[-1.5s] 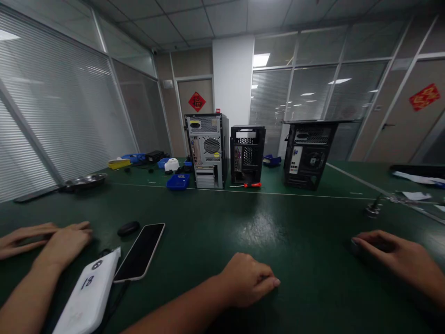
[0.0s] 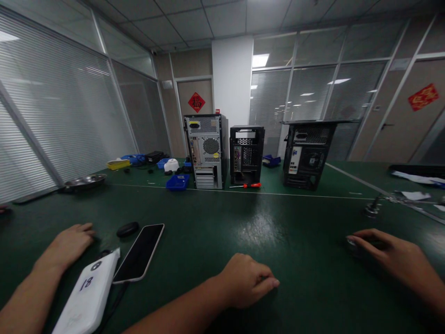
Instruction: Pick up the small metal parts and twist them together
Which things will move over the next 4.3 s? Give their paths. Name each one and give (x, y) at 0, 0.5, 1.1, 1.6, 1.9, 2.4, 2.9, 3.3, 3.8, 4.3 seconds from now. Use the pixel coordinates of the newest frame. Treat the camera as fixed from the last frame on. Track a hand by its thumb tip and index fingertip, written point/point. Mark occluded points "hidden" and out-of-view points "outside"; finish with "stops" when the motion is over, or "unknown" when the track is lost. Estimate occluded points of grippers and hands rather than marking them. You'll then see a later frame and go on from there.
small cylindrical metal motor: (353, 246) (353, 247) (352, 248) (355, 247) (355, 248) (322, 263) (280, 281) (281, 278) (292, 274) hidden
right hand: (355, 243)/(355, 239) (357, 242)/(356, 238) (355, 244)/(355, 241) (358, 237)/(354, 240) (358, 241)/(349, 242) (319, 255)/(307, 244) (277, 294)/(264, 267) (284, 292)/(267, 264) (291, 286)/(282, 267) (277, 289)/(278, 288)

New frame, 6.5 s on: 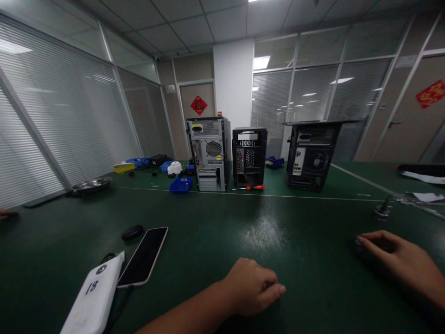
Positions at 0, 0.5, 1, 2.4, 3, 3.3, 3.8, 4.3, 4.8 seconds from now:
small cylindrical metal motor: (361, 248) (360, 247) (362, 248) (290, 284) (301, 280) (293, 287) (295, 286) (290, 291) (336, 264)
left hand: (283, 293)/(272, 296) (283, 293)/(272, 296) (282, 294)/(274, 296) (282, 290)/(278, 286) (280, 292)/(279, 282) (282, 292)/(279, 281) (283, 293)/(278, 285) (284, 294)/(274, 292) (283, 290)/(275, 295)
right hand: (363, 240)/(363, 240) (361, 237)/(361, 243) (363, 239)/(367, 247) (289, 298)/(274, 268) (296, 292)/(289, 276) (293, 297)/(283, 282) (290, 294)/(283, 282) (288, 301)/(277, 285) (309, 263)/(301, 253)

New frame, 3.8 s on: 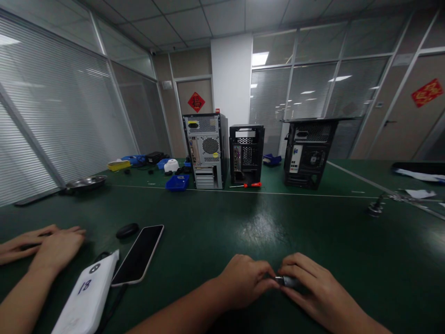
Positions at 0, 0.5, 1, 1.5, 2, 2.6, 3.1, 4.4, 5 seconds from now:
small cylindrical metal motor: (289, 281) (284, 287) (329, 259) (361, 240) (350, 234) (279, 279) (289, 269) hidden (353, 239)
left hand: (277, 289)/(273, 281) (278, 289)/(268, 288) (277, 286)/(269, 291) (275, 286)/(269, 294) (275, 286)/(267, 292) (278, 290)/(265, 283) (270, 277)/(268, 279) (278, 287)/(272, 290) (276, 285)/(276, 287)
right hand: (284, 290)/(276, 278) (281, 296)/(271, 281) (303, 259)/(295, 249) (367, 230)/(364, 230) (347, 238)/(345, 224) (283, 291)/(266, 269) (291, 279)/(279, 259) (283, 285)/(277, 283) (355, 232)/(351, 236)

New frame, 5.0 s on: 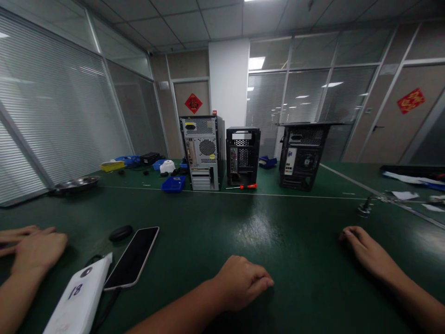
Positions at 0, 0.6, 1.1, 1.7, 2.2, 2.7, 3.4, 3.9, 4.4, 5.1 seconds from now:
small cylindrical metal motor: (344, 239) (355, 244) (354, 243) (354, 244) (351, 244) (351, 244) (351, 245) (351, 245) (352, 243) (348, 241)
right hand: (346, 232)/(342, 236) (370, 232)/(368, 228) (361, 238)/(357, 235) (358, 239)/(355, 238) (361, 241)/(357, 238) (360, 239)/(351, 235) (359, 237)/(351, 234) (358, 239)/(353, 234) (357, 237)/(354, 229) (351, 236)/(351, 230)

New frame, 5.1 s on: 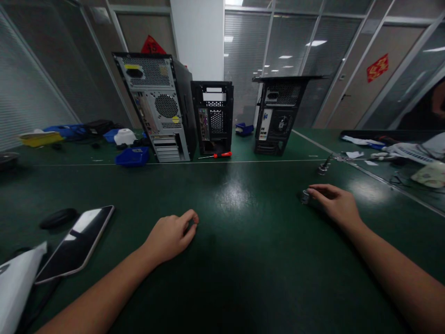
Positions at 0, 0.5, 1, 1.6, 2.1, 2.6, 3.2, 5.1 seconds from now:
small cylindrical metal motor: (306, 197) (308, 199) (302, 198) hidden hidden hidden (235, 247) (307, 200)
left hand: (196, 226)/(197, 224) (195, 228)/(197, 226) (207, 252)/(209, 255) (231, 305)/(220, 315) unknown
right hand: (309, 192)/(310, 187) (308, 193)/(309, 195) (303, 193)/(300, 190) (283, 213)/(273, 203) (280, 216)/(269, 208) (260, 234)/(245, 221) (232, 255)/(223, 232) (307, 187)/(302, 189)

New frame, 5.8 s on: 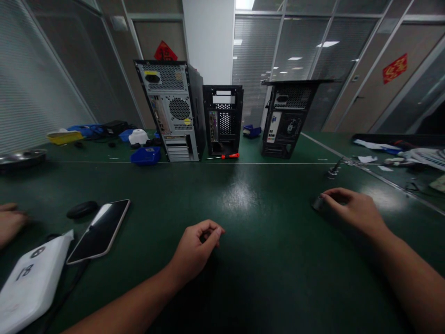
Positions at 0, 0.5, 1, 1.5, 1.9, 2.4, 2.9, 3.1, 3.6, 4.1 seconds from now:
small cylindrical metal motor: (318, 203) (318, 203) (314, 200) (299, 201) (247, 244) (243, 246) (255, 234) (256, 235) (249, 250) hidden
left hand: (222, 229)/(223, 236) (222, 229)/(224, 236) (223, 229)/(224, 237) (223, 230)/(225, 238) (232, 248)/(232, 241) (231, 248)/(231, 246) (227, 241)/(228, 237) (229, 245)/(231, 241) (236, 257)/(235, 256) (235, 254)/(236, 255)
right hand: (323, 198)/(325, 195) (323, 197)/(323, 196) (318, 197)/(313, 192) (298, 206)/(291, 188) (253, 254)/(238, 232) (250, 254)/(236, 234) (259, 242)/(245, 225) (256, 242)/(244, 234) (252, 258)/(241, 253) (264, 227)/(261, 226)

